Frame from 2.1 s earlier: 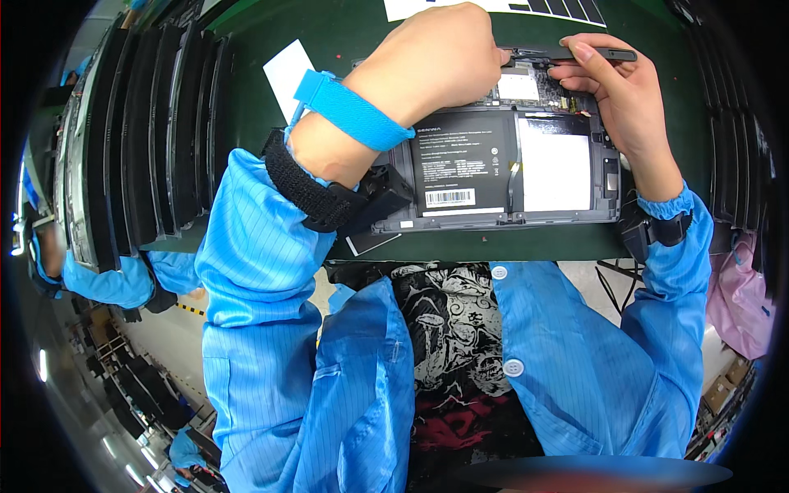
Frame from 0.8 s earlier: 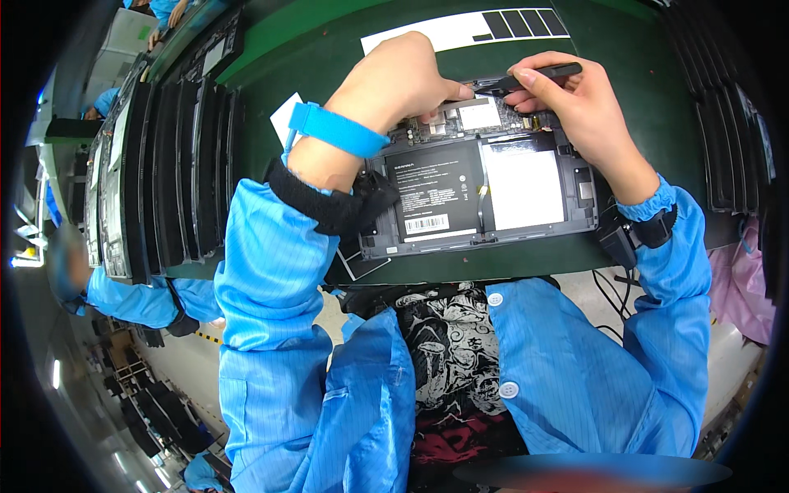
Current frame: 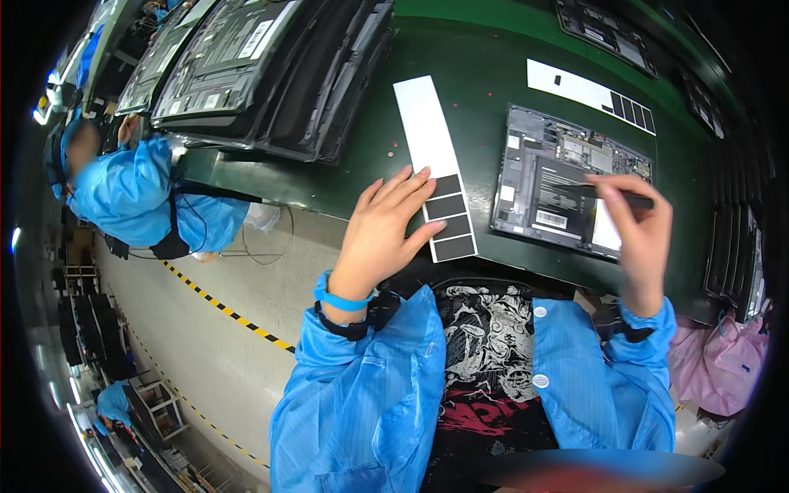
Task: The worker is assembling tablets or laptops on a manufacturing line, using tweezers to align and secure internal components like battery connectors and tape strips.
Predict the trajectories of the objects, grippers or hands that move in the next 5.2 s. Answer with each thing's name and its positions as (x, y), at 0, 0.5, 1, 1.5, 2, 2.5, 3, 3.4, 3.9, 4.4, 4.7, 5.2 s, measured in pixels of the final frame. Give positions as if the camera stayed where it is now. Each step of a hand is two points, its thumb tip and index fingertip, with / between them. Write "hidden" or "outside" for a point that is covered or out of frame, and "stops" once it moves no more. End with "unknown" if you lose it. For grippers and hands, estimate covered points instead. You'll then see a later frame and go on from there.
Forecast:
black tweezers: (607, 192) (499, 170) (501, 171) (497, 177) (628, 155) (601, 152) (594, 165) (606, 186) (603, 191) stops
white backing strip with black tape pieces: (435, 166) (434, 162) (435, 164) (437, 161) (442, 157) (445, 143) stops
small black tape piece: hidden (450, 183) (450, 183) (454, 185) (503, 166) (552, 149) (544, 166) (544, 187) (546, 191) (546, 194) stops
left hand: (437, 225)/(432, 180) (465, 219)/(447, 176) (466, 220)/(448, 175) (465, 219)/(448, 175) (470, 196)/(469, 157) (534, 163)/(539, 134) (548, 177)/(540, 171) (550, 202)/(539, 194) (550, 203)/(538, 198) (548, 207)/(538, 200) stops
right hand: (604, 186)/(596, 181) (492, 165)/(493, 159) (492, 169)/(491, 160) (488, 174)/(483, 162) (631, 146)/(619, 138) (615, 144)/(594, 141) (608, 157)/(585, 151) (606, 186)/(598, 177) (602, 188)/(594, 180) (598, 188)/(590, 180) (598, 189)/(590, 181) (605, 191)/(595, 185)

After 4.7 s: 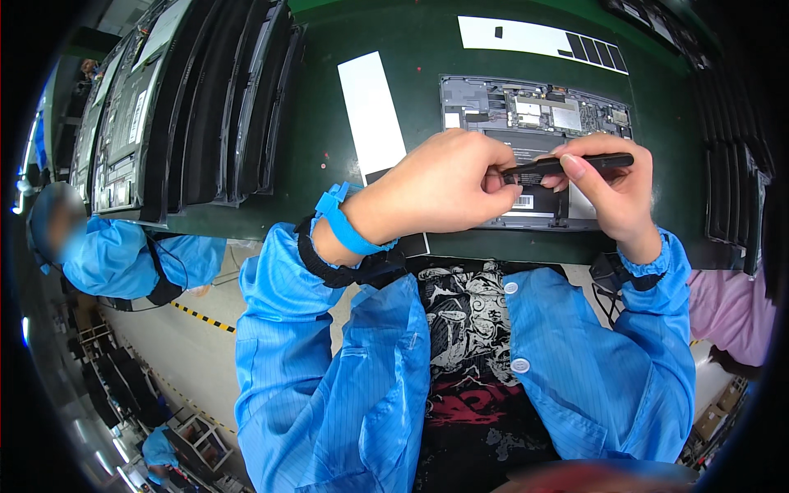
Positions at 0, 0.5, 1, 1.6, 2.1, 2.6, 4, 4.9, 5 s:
black tweezers: (567, 165) (570, 165) (573, 167) (581, 105) (558, 87) (552, 86) (554, 81) (450, 148) (452, 148)
small black tape piece: (507, 176) (506, 179) (509, 178) (518, 107) (504, 104) (500, 101) hidden hidden hidden
left hand: (509, 192)/(496, 183) (511, 194)/(495, 187) (516, 196)/(498, 186) (513, 181)/(505, 161) (490, 203)/(522, 156) (506, 188)/(524, 135) (514, 192)/(521, 128) (426, 212)/(396, 170) (428, 211)/(397, 170)
right hand: (565, 161)/(554, 151) (574, 162)/(562, 155) (575, 162)/(562, 149) (590, 99)/(574, 89) (560, 79)/(546, 78) (558, 78)/(545, 77) (565, 72)/(548, 68) (436, 144)/(444, 139) (439, 146)/(440, 140)

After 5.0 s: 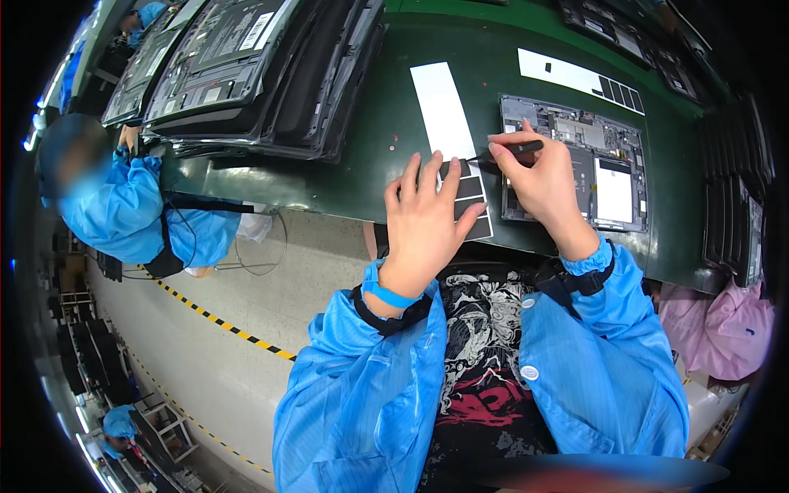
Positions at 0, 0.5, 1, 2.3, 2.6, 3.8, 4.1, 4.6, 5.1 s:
black tweezers: (507, 152) (629, 140) (644, 137) (636, 144) (636, 144) hidden hidden hidden hidden
open tablet with battery: (574, 165) (574, 165) (574, 165) (574, 165) (574, 165) (619, 86) (615, 102) (627, 98) (629, 102)
white backing strip with black tape pieces: (451, 147) (452, 145) (480, 127) stops
small black tape piece: (464, 169) (568, 131) (611, 133) (602, 144) (601, 143) hidden hidden hidden hidden
left hand: (476, 206)/(455, 164) (473, 198)/(458, 160) (609, 213)/(622, 176) (608, 226)/(617, 197) (608, 227)/(617, 196) (569, 67)/(547, 38) (425, 11)/outside outside outside
right hand: (498, 147)/(496, 144) (625, 130)/(618, 106) (654, 131)/(642, 126) (642, 139)/(632, 137) (642, 138)/(632, 135) (679, 142)/(678, 125) (669, 145)/(669, 133) (669, 135)/(667, 123) (666, 132)/(665, 121)

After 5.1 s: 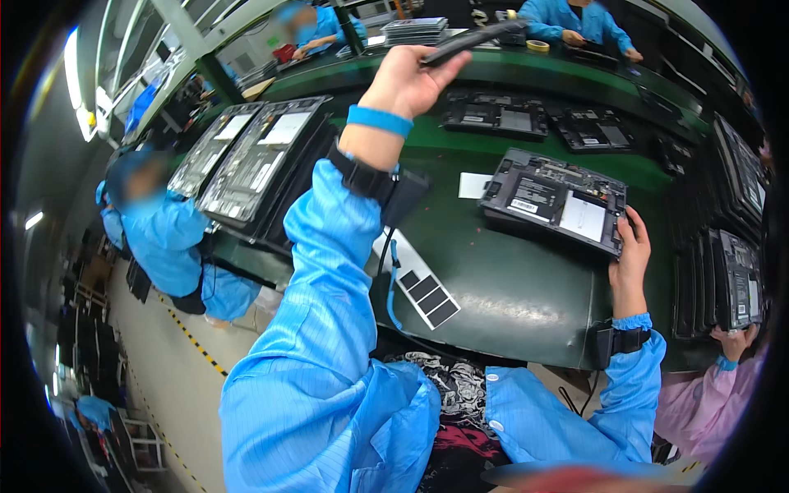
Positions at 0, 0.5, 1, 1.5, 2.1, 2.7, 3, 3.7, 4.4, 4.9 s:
black tweezers: hidden hidden hidden hidden hidden hidden hidden (576, 191) (574, 194) (586, 214)
open tablet with battery: (555, 203) (542, 201) (397, 99) (359, 119) stops
open tablet with battery: (471, 42) (246, 139) (262, 156) (256, 154) stops
open tablet with battery: (496, 116) (496, 116) (496, 116) (496, 116) (458, 113) (489, 129) (510, 263) (508, 272) stops
white backing strip with black tape pieces: (412, 271) (412, 271) (412, 271) (412, 271) (408, 264) (389, 253) (399, 238) (414, 198) stops
small black tape piece: (534, 199) (534, 199) (534, 199) (534, 199) (534, 199) (534, 199) (534, 199) (534, 199) (534, 199) (536, 218)
left hand: (428, 45)/(444, 48) (184, 184)/(194, 175) (210, 176)/(207, 172) (303, 291)/(308, 286) (423, 294)/(421, 271) (402, 287)/(420, 259) (394, 266)/(418, 251) (533, 208)/(529, 187) (528, 216)/(526, 196) (525, 190)/(521, 181)
right hand: (621, 219)/(624, 207) (624, 206)/(625, 193) (469, 85)/(474, 75) (460, 93)/(467, 91) (503, 117)/(519, 111) (580, 128)/(583, 118) (597, 285)/(604, 276) (571, 182)/(566, 191) (564, 190)/(562, 189) (585, 206)/(579, 204)

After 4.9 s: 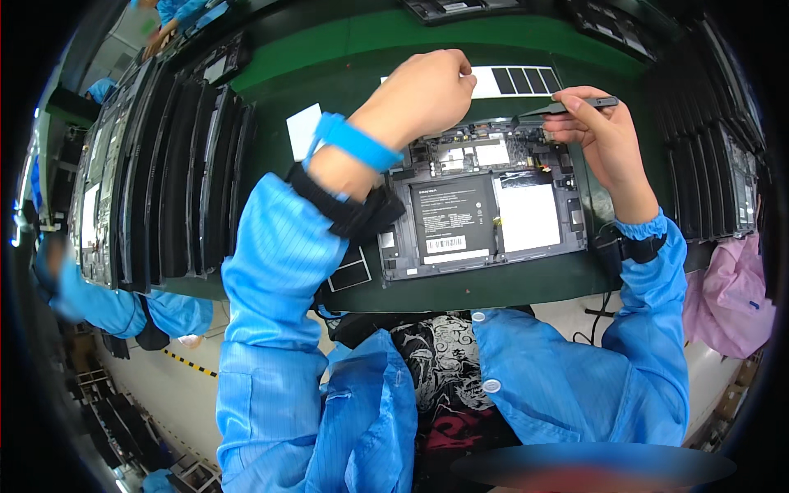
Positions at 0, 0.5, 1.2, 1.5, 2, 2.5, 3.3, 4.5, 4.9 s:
black tweezers: (570, 106) (544, 119) (537, 127) (534, 126) (533, 125) (566, 114) (366, 180) (487, 141) (487, 136)
white backing strip with black tape pieces: (307, 133) (307, 133) (307, 133) (307, 133) (307, 133) (307, 133) (324, 195) stops
small black tape piece: (505, 120) (483, 128) (483, 135) (483, 135) (486, 135) hidden hidden hidden hidden
small black tape piece: hidden hidden hidden hidden hidden hidden (357, 198) (442, 162) (444, 156)
left hand: (475, 82)/(462, 70) (476, 129)/(468, 143) (470, 137)/(455, 145) (476, 136)/(456, 145) (478, 138)/(450, 145) (363, 165)/(352, 165) (350, 234)/(326, 207) (424, 258)/(444, 222) (435, 253)/(447, 213)
right hand: (569, 96)/(555, 92) (545, 109)/(530, 111) (525, 122)/(519, 119) (525, 124)/(518, 119) (523, 122)/(516, 121) (557, 105)/(544, 103) (353, 187)/(360, 178) (480, 134)/(471, 134) (486, 126)/(476, 128)

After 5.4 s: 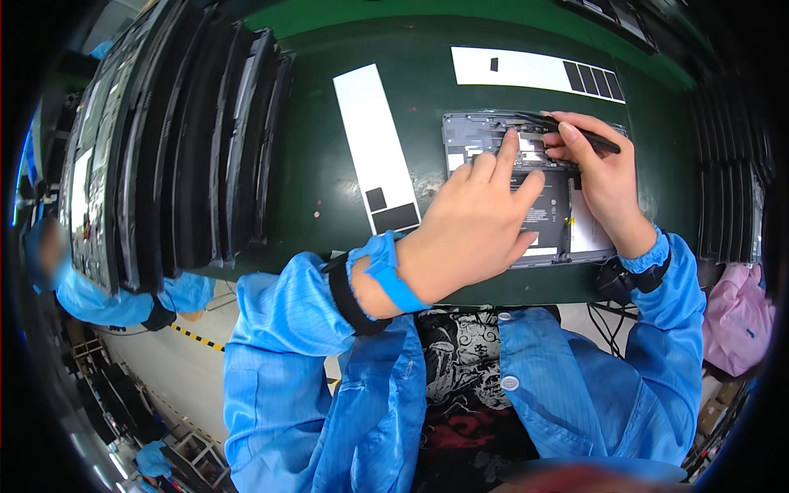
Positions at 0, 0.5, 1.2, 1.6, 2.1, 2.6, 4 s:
black tweezers: (572, 131) (445, 185) (437, 179) (551, 171) (636, 140) (630, 151) (634, 156)
white backing strip with black tape pieces: (380, 160) (380, 160) (395, 165) (394, 165) (387, 154) stops
small black tape piece: (376, 198) (376, 198) (386, 201) (492, 165) (597, 135) (595, 152) (595, 158)
left hand: (523, 230)/(533, 174) (388, 224)/(361, 180) (395, 233)/(390, 220) (393, 232)/(387, 213) (586, 234)/(600, 190) (587, 254)/(597, 221) (592, 241)/(596, 209)
right hand: (567, 127)/(552, 117) (432, 188)/(428, 173) (421, 177)/(419, 159) (531, 159)/(521, 144) (640, 133)/(627, 126) (635, 144)/(623, 140) (640, 149)/(626, 142)

